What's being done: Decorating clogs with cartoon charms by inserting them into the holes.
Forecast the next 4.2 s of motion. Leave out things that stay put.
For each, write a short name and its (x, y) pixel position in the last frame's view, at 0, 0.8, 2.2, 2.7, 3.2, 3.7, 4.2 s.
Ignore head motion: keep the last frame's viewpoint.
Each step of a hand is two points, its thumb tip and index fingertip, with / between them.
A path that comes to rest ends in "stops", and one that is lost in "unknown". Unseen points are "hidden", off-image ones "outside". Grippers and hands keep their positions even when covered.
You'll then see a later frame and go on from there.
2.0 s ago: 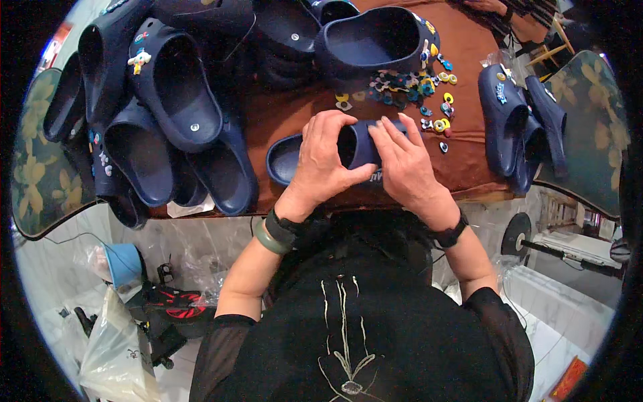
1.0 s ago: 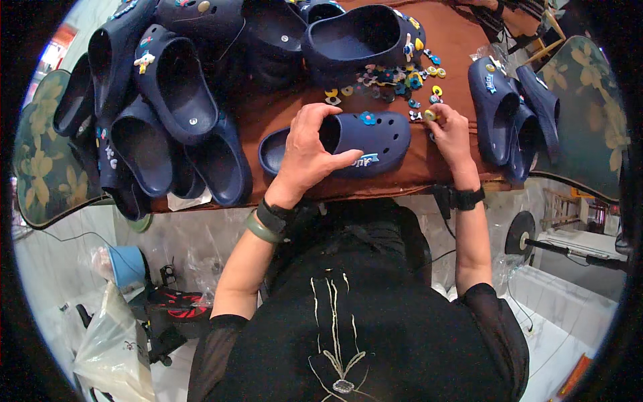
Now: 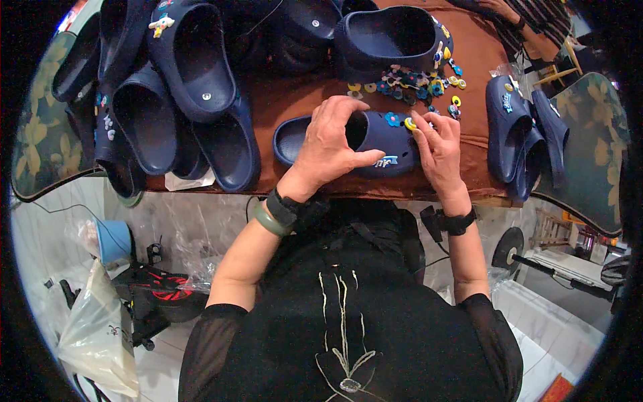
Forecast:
right hand: (417, 130)/(415, 114) (425, 123)/(426, 132) (419, 132)/(414, 119) (426, 137)/(427, 129) (435, 141)/(422, 128) (422, 134)/(419, 121) (427, 134)/(423, 125)

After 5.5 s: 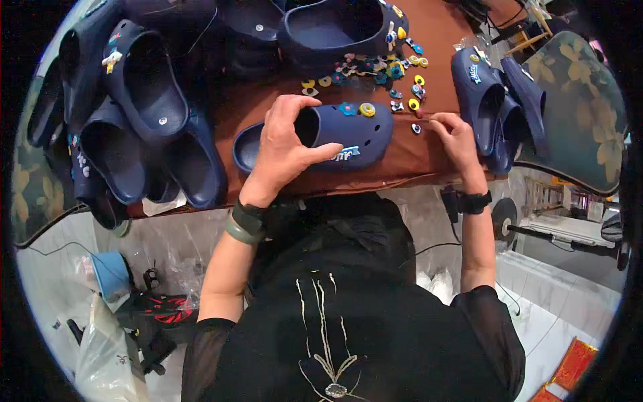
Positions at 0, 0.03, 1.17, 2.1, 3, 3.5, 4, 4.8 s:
navy clog with blue lettering charm: (320, 139) (321, 139) (314, 135) (317, 132) (313, 127) (327, 129) (446, 117) (456, 33)
round yellow charm: (368, 110) (368, 110) (368, 110) (368, 110) (368, 110) (377, 99) (468, 54) hidden
small white heart charm: (416, 128) (416, 128) (367, 143) (365, 131) (365, 131) (358, 130) (462, 78) hidden
small pink and blue charm: (396, 94) (396, 94) (396, 94) (398, 92) (374, 116) (367, 117) (464, 59) hidden
left hand: (337, 146)/(318, 104) (336, 146)/(317, 104) (336, 147)/(321, 104) (332, 138)/(309, 98) (334, 138)/(311, 98) (288, 121)/(288, 105) (399, 127)/(396, 114) (320, 71)/(307, 35)
right hand: (435, 120)/(436, 116) (429, 123)/(430, 119) (376, 170)/(370, 147) (399, 97)/(402, 90) (382, 131)/(375, 119) (381, 157)/(388, 137) (419, 168)/(455, 128) (447, 36)/(456, 30)

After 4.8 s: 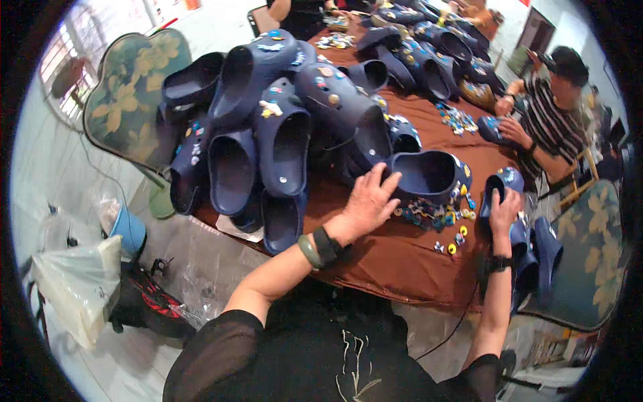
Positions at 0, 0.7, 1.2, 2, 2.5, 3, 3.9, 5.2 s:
navy clog with blue lettering charm: (500, 191) (488, 203) stops
navy clog with cartoon dog charms: (430, 178) (413, 234) (378, 258) (377, 251) (378, 250) (374, 255) stops
yellow and white cartoon charm: hidden (448, 201) (422, 234) (421, 234) (424, 238) hidden hidden hidden
white long-eared dog charm: hidden (415, 224) (397, 237) (399, 233) stops
yellow heart charm: hidden (443, 228) (421, 264) (419, 259) stops
white and blue dog charm: hidden (433, 252) (404, 272) (399, 267) stops
left hand: (394, 201)/(396, 172) (385, 260)/(392, 222) (355, 248)/(359, 235) (379, 274)/(371, 239) (380, 274)/(371, 242) (378, 280)/(367, 252) (379, 278)/(370, 249) (375, 277)/(370, 247)
right hand: (494, 192)/(504, 186) (418, 267)/(449, 235) (418, 255)/(426, 243) (423, 230)/(418, 221) (423, 238)/(424, 235) (419, 244)/(420, 244) (424, 242)/(425, 239) (392, 233)/(391, 226)

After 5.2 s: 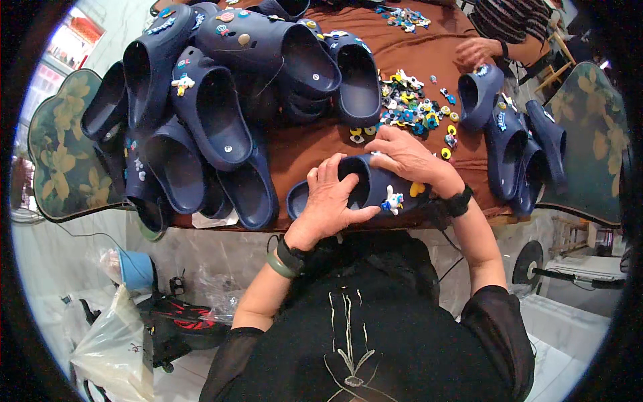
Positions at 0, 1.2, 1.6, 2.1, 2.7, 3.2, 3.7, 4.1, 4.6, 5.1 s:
navy clog with cartoon dog charms: (364, 188) (363, 178) (364, 177) (369, 169) (366, 171) stops
white long-eared dog charm: (378, 154) (439, 145) (435, 160) (438, 146) stops
yellow heart charm: (417, 188) (417, 188) (417, 188) (417, 188) (412, 161) (425, 154) stops
white and blue dog charm: (393, 201) (393, 201) (393, 201) (393, 201) (393, 201) (393, 201) (393, 201) (386, 179) (413, 164) (407, 175)
left hand: (373, 212)/(355, 180) (372, 189)/(365, 151) (376, 189)/(367, 153) (374, 182)/(364, 148) (379, 185)/(370, 149) (379, 183)/(370, 149) unknown
right hand: (373, 157)/(369, 150) (440, 124)/(433, 133) (436, 150)/(434, 149) (404, 180)/(410, 136) (409, 162)/(415, 136) (430, 145)/(430, 141) (403, 172)/(413, 148) (384, 188)/(394, 170) (420, 158)/(419, 158) (418, 179)/(417, 168)

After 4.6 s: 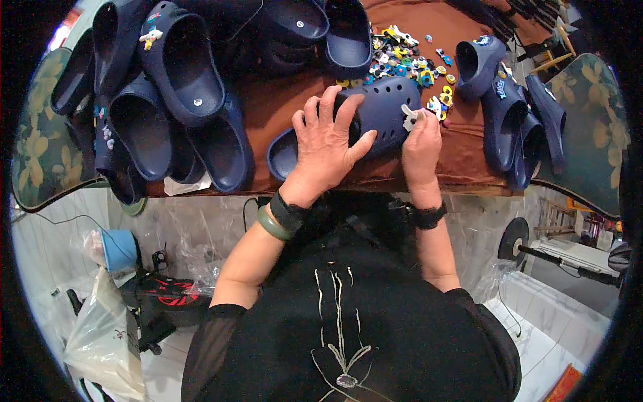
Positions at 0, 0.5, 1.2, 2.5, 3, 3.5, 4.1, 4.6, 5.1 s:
yellow heart charm: (424, 117) (424, 117) (424, 117) (417, 114) (401, 116) (408, 118) (399, 119) (403, 115) (403, 115)
white and blue dog charm: (411, 118) (404, 131) (380, 132) (384, 135) stops
right hand: (415, 117)/(413, 117) (412, 139)/(411, 128) (388, 157)/(385, 135) (416, 123)/(424, 113) (413, 144)/(405, 121) (416, 133)/(413, 117) (414, 123)/(408, 114) (402, 120)/(409, 121) (403, 120)/(412, 117)

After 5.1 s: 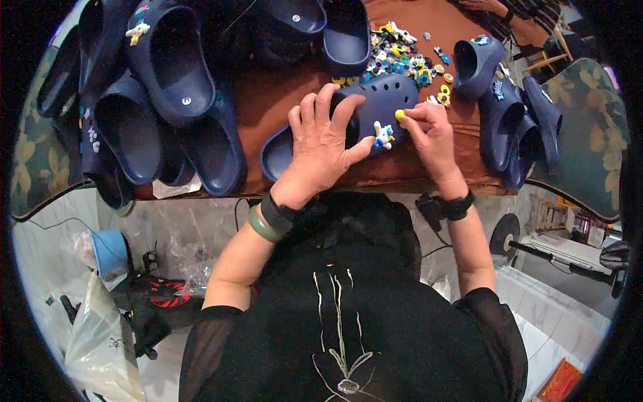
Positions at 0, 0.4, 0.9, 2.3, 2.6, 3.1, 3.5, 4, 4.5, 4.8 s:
navy clog with cartoon dog charms: (350, 125) (349, 126) (357, 145) (353, 148) stops
yellow and white cartoon charm: hidden hidden (444, 94) (386, 117) stops
yellow heart charm: (400, 115) (411, 153) stops
blue flower charm: hidden hidden hidden hidden hidden hidden hidden (418, 75) (421, 86) (414, 118)
left hand: (367, 141)/(359, 99) (362, 144)/(356, 100) (365, 166)/(366, 120) (370, 170)/(373, 130) (369, 168)/(370, 127) (370, 166)/(371, 123) (371, 170)/(373, 127) (367, 164)/(368, 120) (365, 164)/(367, 119) (370, 165)/(373, 123)
right hand: (399, 119)/(408, 116) (429, 107)/(428, 109) (439, 99)/(445, 92) (388, 150)/(381, 134) (393, 140)/(390, 134) (402, 125)/(401, 116) (408, 126)/(398, 127) (418, 83)/(415, 75) (421, 98)/(425, 89) (422, 129)/(421, 120)

